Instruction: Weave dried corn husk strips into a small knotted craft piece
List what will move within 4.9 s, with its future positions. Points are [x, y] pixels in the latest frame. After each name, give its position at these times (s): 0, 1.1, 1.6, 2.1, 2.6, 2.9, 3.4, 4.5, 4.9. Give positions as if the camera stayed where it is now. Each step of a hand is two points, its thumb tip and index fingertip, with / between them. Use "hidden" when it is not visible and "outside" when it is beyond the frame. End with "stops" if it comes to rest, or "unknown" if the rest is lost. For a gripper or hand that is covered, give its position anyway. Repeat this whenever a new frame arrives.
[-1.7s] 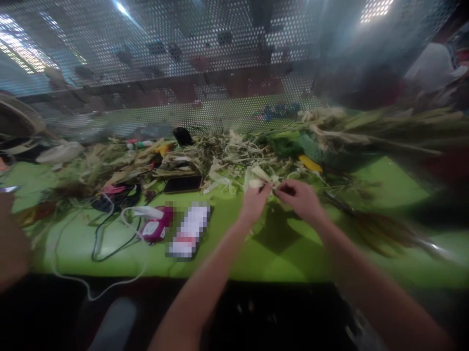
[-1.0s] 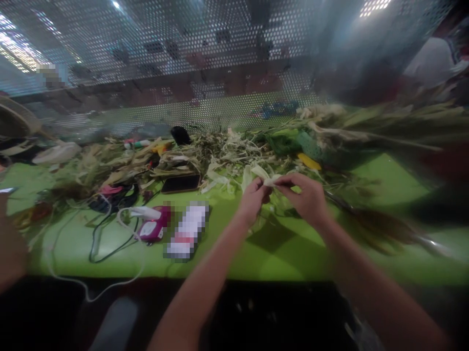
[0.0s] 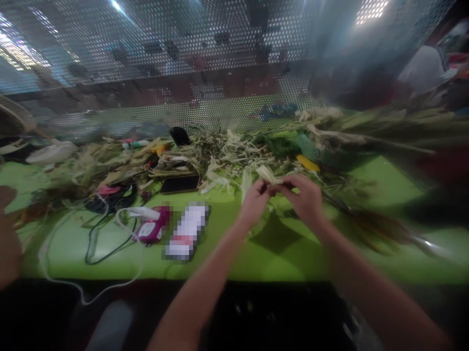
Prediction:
left hand: [276, 186]/[271, 190] [273, 189]/[271, 191] [277, 193]/[275, 195] [276, 192]/[276, 194] [281, 192]/[277, 193] [276, 191]/[275, 187] [275, 196]/[271, 196] [277, 198]/[275, 199] [277, 198]/[275, 199]
right hand: [277, 186]/[276, 186] [277, 184]/[280, 181] [274, 187]/[283, 176] [277, 186]/[285, 180] [278, 185]/[288, 186] [281, 183]/[286, 179] [276, 192]/[282, 185] [277, 191]/[274, 188] [279, 191]/[276, 189]

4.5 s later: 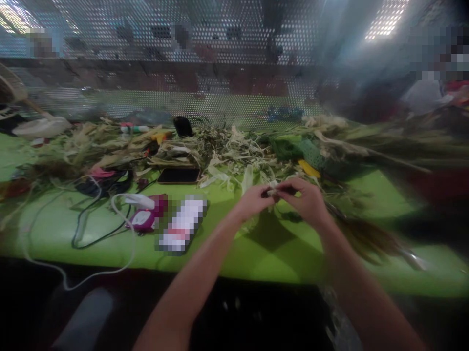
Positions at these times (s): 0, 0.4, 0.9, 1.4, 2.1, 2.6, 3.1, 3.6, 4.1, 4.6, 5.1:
left hand: [278, 199]/[275, 200] [278, 200]/[275, 200] [277, 200]/[274, 201] [273, 204]/[269, 205] [272, 207]/[272, 206] [272, 203]/[271, 205] [275, 202]/[275, 201] [271, 200]/[277, 198] [275, 199]/[279, 198] [279, 190]/[277, 197] [277, 185]/[275, 191]

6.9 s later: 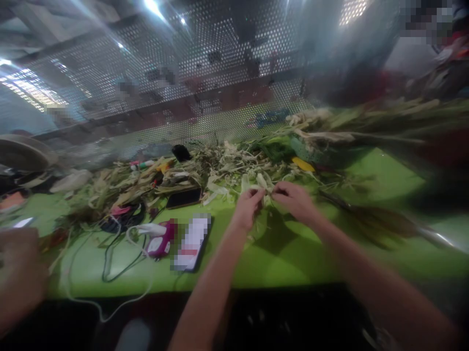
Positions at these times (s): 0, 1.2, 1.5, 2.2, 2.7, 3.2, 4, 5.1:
left hand: [267, 188]/[261, 196] [280, 207]/[275, 207] [283, 211]/[281, 213] [267, 188]/[269, 191] [276, 193]/[276, 188] [270, 192]/[267, 190] unknown
right hand: [274, 195]/[276, 199] [272, 192]/[269, 182] [271, 196]/[274, 196] [271, 190]/[278, 193] [272, 189]/[275, 192] [277, 184]/[281, 183] [270, 196]/[274, 199] [274, 195]/[273, 195]

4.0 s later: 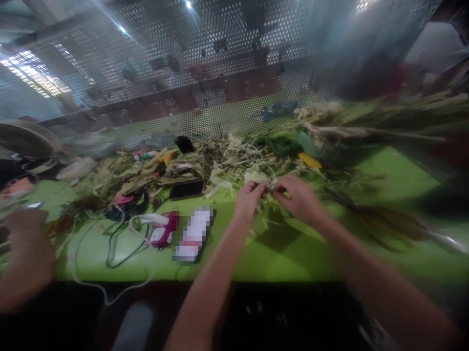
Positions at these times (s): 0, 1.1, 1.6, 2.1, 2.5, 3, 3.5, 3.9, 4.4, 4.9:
right hand: [275, 192]/[278, 195] [278, 190]/[278, 190] [280, 189]/[277, 190] [271, 190]/[272, 195] [268, 191]/[271, 194] [271, 190]/[271, 190] [278, 185]/[282, 188] [279, 183]/[279, 181] [281, 183]/[283, 185] [270, 190]/[277, 196]

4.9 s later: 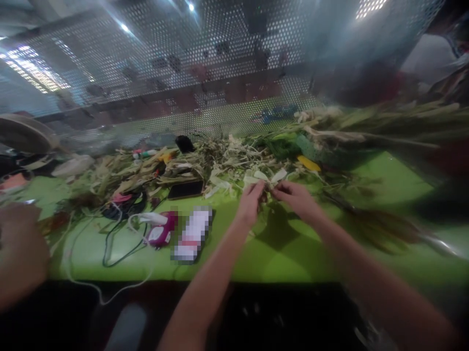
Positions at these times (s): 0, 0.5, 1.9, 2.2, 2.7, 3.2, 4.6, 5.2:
left hand: [265, 181]/[265, 189] [268, 184]/[265, 192] [269, 184]/[266, 189] [271, 185]/[267, 189] [278, 188]/[278, 191] [265, 183]/[262, 188] [277, 191]/[278, 194] [277, 192]/[274, 195]
right hand: [269, 191]/[276, 197] [273, 191]/[280, 195] [276, 191]/[269, 190] [270, 197]/[266, 197] [281, 185]/[282, 186] [273, 190]/[277, 191] [279, 185]/[279, 184] [276, 189]/[278, 187]

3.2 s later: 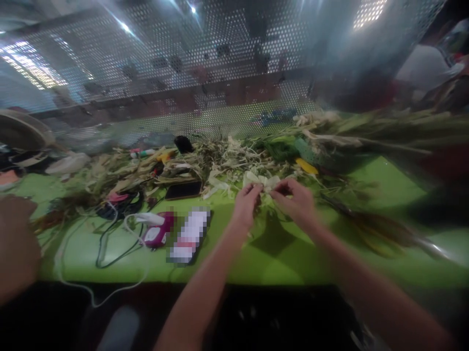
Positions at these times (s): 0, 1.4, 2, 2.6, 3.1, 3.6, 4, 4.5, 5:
left hand: [264, 185]/[260, 190] [275, 194]/[276, 196] [275, 194]/[272, 197] [273, 198]/[267, 190] [272, 192]/[267, 189] [268, 193]/[265, 190] [269, 193]/[269, 192] [271, 192]/[270, 189] [272, 192]/[272, 189]

